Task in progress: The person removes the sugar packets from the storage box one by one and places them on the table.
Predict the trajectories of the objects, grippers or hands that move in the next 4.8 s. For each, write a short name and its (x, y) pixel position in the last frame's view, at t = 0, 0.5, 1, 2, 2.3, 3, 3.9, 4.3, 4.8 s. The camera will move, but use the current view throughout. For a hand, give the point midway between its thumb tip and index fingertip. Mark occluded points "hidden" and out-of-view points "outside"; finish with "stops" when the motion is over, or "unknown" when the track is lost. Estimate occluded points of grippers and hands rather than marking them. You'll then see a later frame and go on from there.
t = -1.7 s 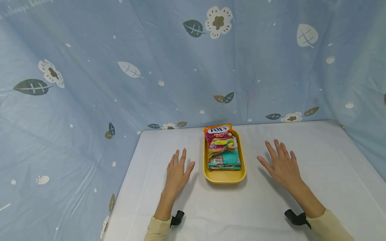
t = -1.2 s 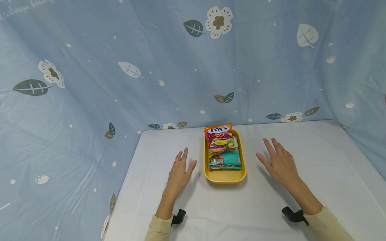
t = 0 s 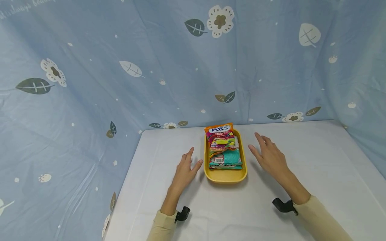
left hand: (196, 155) (199, 156) (202, 155) (207, 154) (207, 153) (207, 153) (207, 152) (207, 150) (206, 146)
right hand: (253, 140) (246, 138) (242, 136) (232, 132) (229, 132) (227, 132) (223, 133) stops

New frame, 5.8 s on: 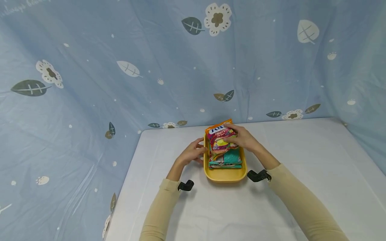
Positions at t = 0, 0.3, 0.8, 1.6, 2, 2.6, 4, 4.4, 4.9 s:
orange and purple Fox's Fruits candy packet: (222, 137) (225, 137) (228, 136) (235, 133) (239, 132) (244, 132) (255, 132) (259, 132) (262, 137)
right hand: (223, 132) (226, 131) (229, 130) (237, 127) (241, 126) (246, 125) (258, 126) (263, 125) (266, 129)

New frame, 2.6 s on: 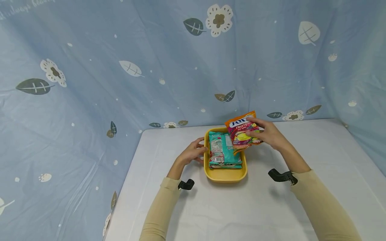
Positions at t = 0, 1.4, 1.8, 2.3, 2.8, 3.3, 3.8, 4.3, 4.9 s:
orange and purple Fox's Fruits candy packet: (244, 132) (255, 133) (259, 132) (263, 137) (262, 140) (262, 143) (263, 145) stops
right hand: (246, 125) (259, 127) (263, 126) (266, 129) (266, 134) (266, 137) (266, 139) (267, 141) (268, 143)

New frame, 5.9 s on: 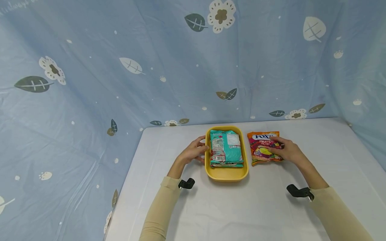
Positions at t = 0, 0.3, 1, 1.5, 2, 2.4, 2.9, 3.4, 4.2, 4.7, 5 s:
right hand: (270, 144) (270, 144) (270, 145) (270, 145) (270, 144) (265, 142) (257, 139) (251, 138) (241, 137) (232, 137) (229, 140)

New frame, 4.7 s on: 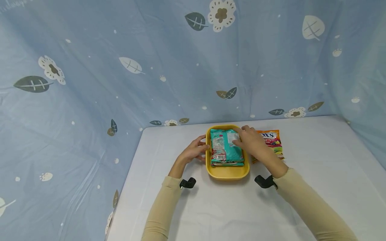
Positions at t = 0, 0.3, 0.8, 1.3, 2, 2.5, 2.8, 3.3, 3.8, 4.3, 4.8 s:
right hand: (233, 136) (229, 139) (224, 141) (223, 141) (224, 138) (226, 143) (225, 146) (225, 141) (225, 140) (220, 142) (218, 144)

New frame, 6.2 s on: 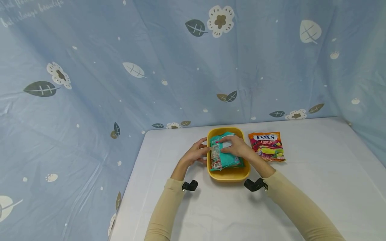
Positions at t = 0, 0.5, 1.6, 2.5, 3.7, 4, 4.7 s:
teal candy packet with nutrition label: (226, 151) (227, 150) (227, 147) (230, 143) (241, 139) (246, 137) (257, 138)
right hand: (219, 146) (219, 146) (221, 142) (226, 138) (237, 133) (242, 131) (252, 131)

